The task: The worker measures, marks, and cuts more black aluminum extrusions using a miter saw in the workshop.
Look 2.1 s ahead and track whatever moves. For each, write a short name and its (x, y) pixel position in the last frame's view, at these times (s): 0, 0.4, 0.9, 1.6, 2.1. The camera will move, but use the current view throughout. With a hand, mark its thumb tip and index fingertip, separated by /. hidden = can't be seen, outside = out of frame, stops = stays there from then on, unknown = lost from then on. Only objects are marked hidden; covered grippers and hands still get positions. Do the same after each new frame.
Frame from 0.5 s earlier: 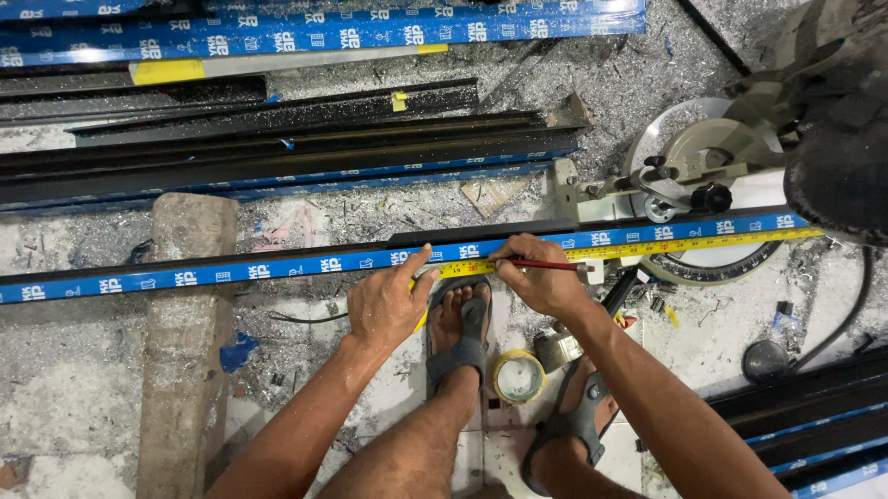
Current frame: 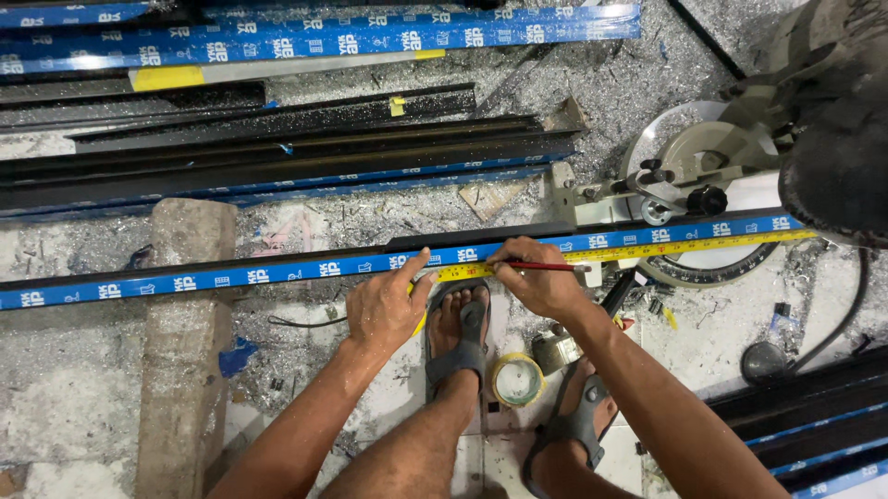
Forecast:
yellow tape measure: (415, 320) (415, 321) (415, 321) (414, 321) (429, 363)
red pencil: (541, 266) (542, 265) (541, 266) (630, 340) (828, 353)
left hand: (430, 281)/(426, 257) (428, 281)/(426, 257) (429, 281)/(426, 257) (433, 284)/(430, 255) (484, 326)/(475, 343)
right hand: (496, 268)/(491, 263) (495, 265)/(490, 260) (494, 267)/(488, 261) (590, 286)/(572, 275) (770, 283)/(775, 281)

